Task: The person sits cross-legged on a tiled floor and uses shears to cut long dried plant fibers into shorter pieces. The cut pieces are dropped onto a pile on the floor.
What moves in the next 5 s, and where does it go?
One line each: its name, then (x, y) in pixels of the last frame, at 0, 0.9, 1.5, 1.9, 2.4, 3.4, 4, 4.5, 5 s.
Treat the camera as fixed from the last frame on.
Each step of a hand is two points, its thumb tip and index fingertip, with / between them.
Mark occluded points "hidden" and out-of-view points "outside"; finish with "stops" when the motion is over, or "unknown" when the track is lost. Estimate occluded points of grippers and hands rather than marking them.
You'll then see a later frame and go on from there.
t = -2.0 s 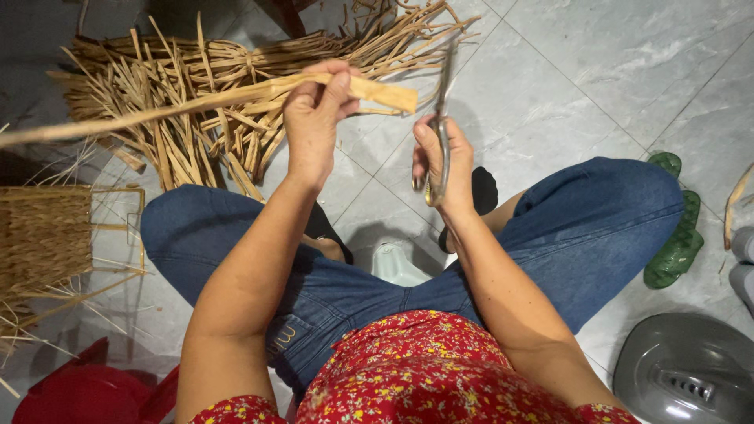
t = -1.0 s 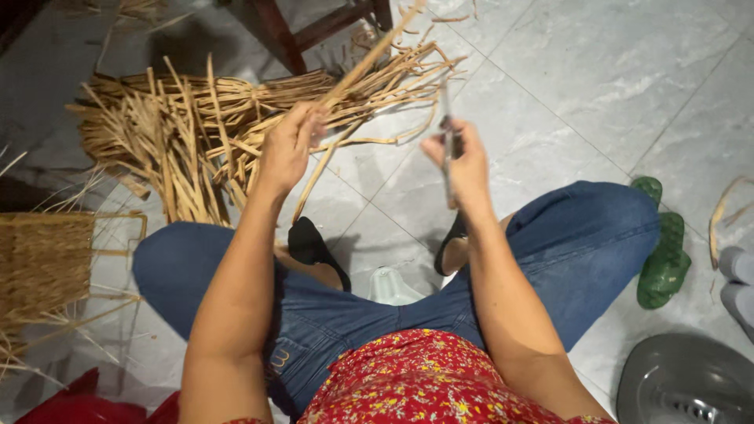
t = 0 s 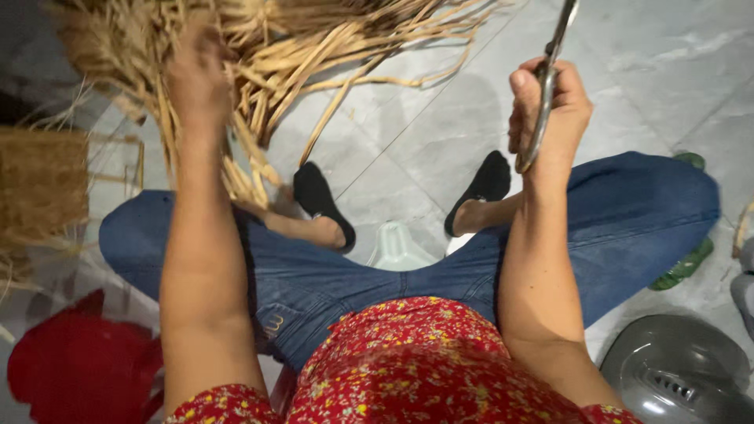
large metal shears: (547, 77) (522, 76) (565, 71) (600, 72) (437, 109) (447, 96) (416, 140) (484, 84) (505, 72)
long dried fiber strand: (351, 80) (351, 80) (440, 63) (391, 43) (177, 15) (185, 33) (294, 58) (331, 71) (358, 81)
left hand: (205, 49)/(211, 19) (338, 146)/(338, 134) (428, 131)/(427, 126) (396, 72)/(404, 52) (284, 12)/(279, 4) (319, 38)/(318, 34) (311, 40)/(320, 38) (324, 86)/(325, 83) (318, 96)/(321, 92)
right hand: (517, 71)/(525, 77) (492, 82)/(504, 78) (532, 67)/(542, 62) (579, 61)/(579, 54) (408, 126)/(422, 97) (418, 106)/(427, 102) (395, 151)/(402, 134) (451, 100)/(477, 75) (466, 84)/(494, 64)

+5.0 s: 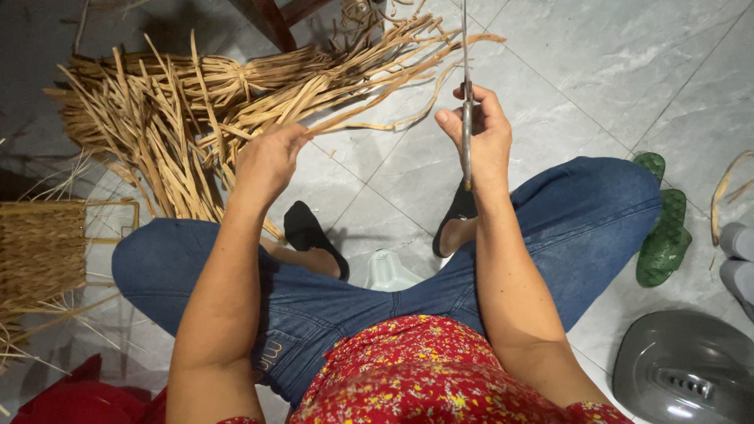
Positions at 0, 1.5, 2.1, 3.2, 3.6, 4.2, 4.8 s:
large metal shears: (468, 100) (469, 95) (467, 98) (414, 121) (396, 145) (399, 128) (417, 128)
tapered dried fiber strand: hidden hidden (311, 118) (333, 72) (256, 59) (278, 77) (292, 75)
left hand: (305, 138)/(307, 134) (172, 155)/(159, 144) (301, 153)/(301, 150) (360, 97)/(362, 81) (281, 57)/(272, 44) (313, 74)/(306, 65) (330, 87)/(338, 81)
right hand: (435, 114)/(457, 94) (446, 100)/(452, 100) (445, 103)/(452, 103) (391, 141)/(403, 115) (370, 160)/(383, 135) (380, 144)/(382, 138) (387, 144)/(400, 129)

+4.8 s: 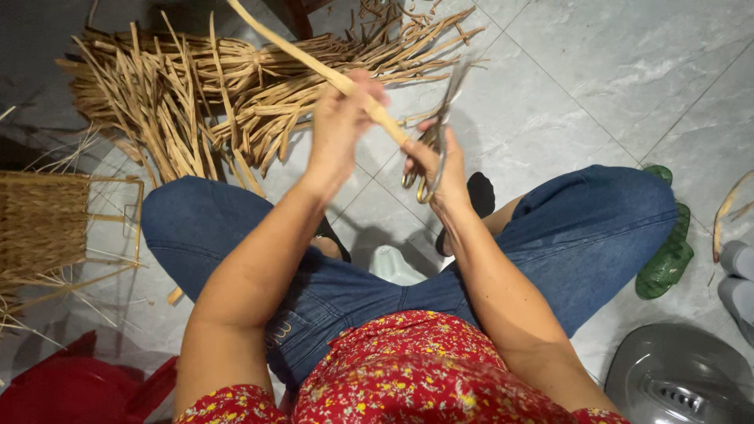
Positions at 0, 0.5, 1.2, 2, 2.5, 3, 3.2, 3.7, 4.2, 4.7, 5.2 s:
large metal shears: (439, 130) (392, 198) (469, 115) (482, 104) (583, 109) (557, 94) (544, 93) (529, 97) (455, 109) (418, 138) (387, 190)
tapered dried fiber strand: (320, 68) (274, 109) (367, 105) (415, 139) hidden hidden hidden hidden hidden hidden hidden
broad dried fiber strand: hidden hidden hidden hidden hidden hidden hidden (357, 103) (404, 66) (364, 74) (307, 70)
left hand: (359, 83)/(367, 78) (240, 41)/(271, 32) (365, 124)/(368, 120) (415, 157)/(418, 143) (278, 107)/(288, 97) (201, 143)/(171, 147) (286, 147)/(281, 138) (332, 139)/(328, 139) (397, 97)/(403, 92) (362, 60)/(376, 60) (304, 34)/(319, 19)
right hand: (408, 143)/(421, 129) (397, 203)/(398, 194) (442, 127)/(458, 109) (449, 114)/(468, 94) (570, 89)/(593, 78) (533, 82)/(551, 71) (514, 88)/(534, 76) (497, 99)/(513, 89) (427, 117)/(437, 105) (393, 162)/(405, 138) (386, 206)/(390, 189)

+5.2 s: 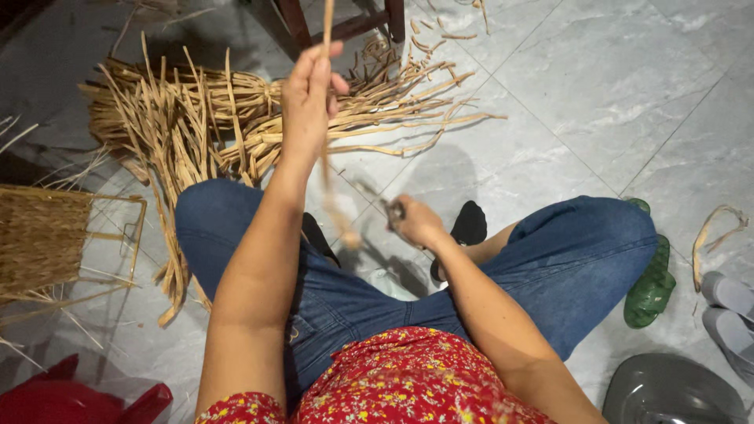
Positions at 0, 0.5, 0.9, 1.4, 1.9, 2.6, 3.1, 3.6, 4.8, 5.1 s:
large metal shears: (391, 210) (517, 127) (528, 125) (453, 138) (411, 156) (448, 139) (432, 142) (434, 141) (476, 133) (500, 131)
broad dried fiber strand: (325, 94) (383, 106) (391, 113) (312, 122) (361, 116) (292, 79) (294, 85) (296, 86) hidden hidden
left hand: (325, 61)/(339, 48) (358, 122)/(366, 111) (361, 126)/(370, 119) (259, 56)/(271, 46) (317, 87)/(320, 82) (322, 82)/(320, 80) (340, 93)/(338, 91) (342, 94)/(340, 91) (254, 153)/(255, 146) (340, 168)/(343, 149)
right hand: (390, 225)/(394, 209) (485, 139)/(505, 120) (499, 131)/(509, 126) (419, 162)/(440, 131) (393, 176)/(404, 153) (428, 145)/(433, 134) (413, 154)/(416, 142) (417, 150)/(419, 157) (468, 123)/(455, 129) (492, 128)/(478, 134)

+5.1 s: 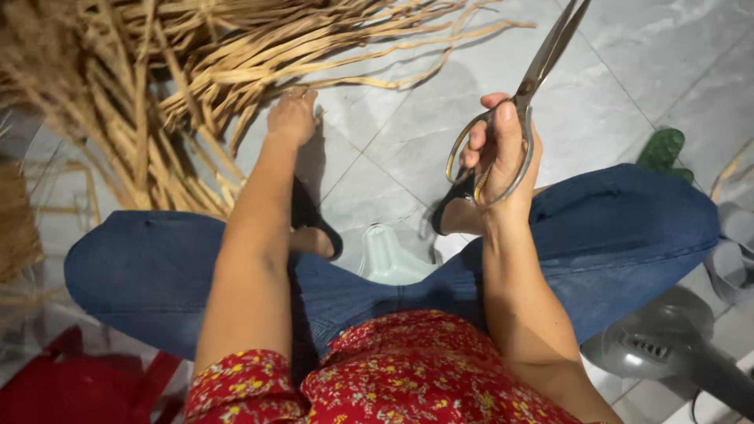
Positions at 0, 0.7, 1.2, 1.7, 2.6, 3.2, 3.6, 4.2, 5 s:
large metal shears: (518, 104) (534, 112) (525, 118) (483, 123) (428, 131) (448, 121) (427, 124) (390, 152) (483, 111)
curved dried fiber strand: (389, 85) (420, 102) (344, 66) (299, 122) (146, 124) (155, 122) (269, 84) (204, 155) (331, 145)
left hand: (312, 120)/(312, 94) (358, 132)/(353, 131) outside (198, 25)/(217, 20) (270, 56)/(276, 42) (274, 57)/(285, 47) (326, 75)/(331, 58) (196, 37)/(241, 30) (334, 104)/(348, 107)
right hand: (510, 104)/(488, 103) (523, 110)/(501, 106) (482, 130)/(497, 98) (431, 138)/(454, 112) (403, 154)/(403, 127) (423, 127)/(422, 129) (398, 147)/(409, 127) (383, 175)/(395, 156) (454, 120)/(460, 120)

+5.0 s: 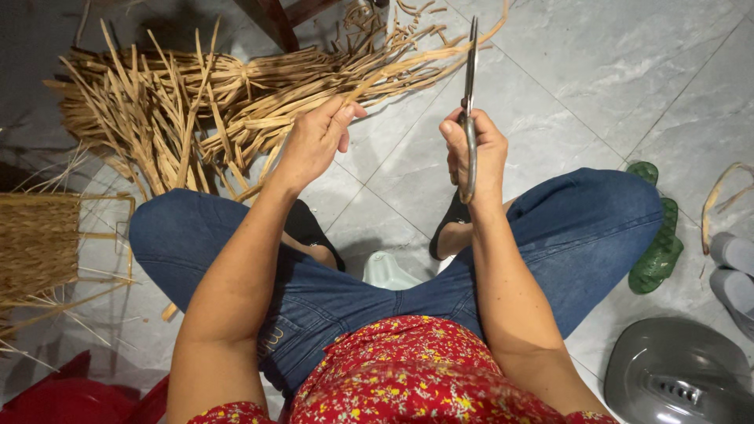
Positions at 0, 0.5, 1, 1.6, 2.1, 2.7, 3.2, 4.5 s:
large metal shears: (467, 115) (488, 107) (541, 109) (496, 107) (494, 111) (499, 106) (474, 103) (402, 128)
curved dried fiber strand: (348, 100) (386, 135) (278, 133) hidden hidden hidden hidden hidden
bent dried fiber strand: (289, 127) (289, 127) (289, 127) (289, 127) (289, 127) (384, 72) (325, 71) (267, 65)
left hand: (352, 107)/(363, 114) (392, 137)/(400, 142) (286, 131)/(291, 134) (180, 127)/(155, 119) (318, 144)/(318, 134) (383, 57)/(384, 35) (311, 55)/(303, 37) (296, 66)/(292, 55)
right hand: (444, 122)/(449, 126) (450, 117)/(469, 98) (514, 94)/(532, 84) (471, 100)/(485, 91) (468, 108)/(481, 102) (475, 98)/(484, 90) (430, 116)/(452, 93) (385, 141)/(387, 146)

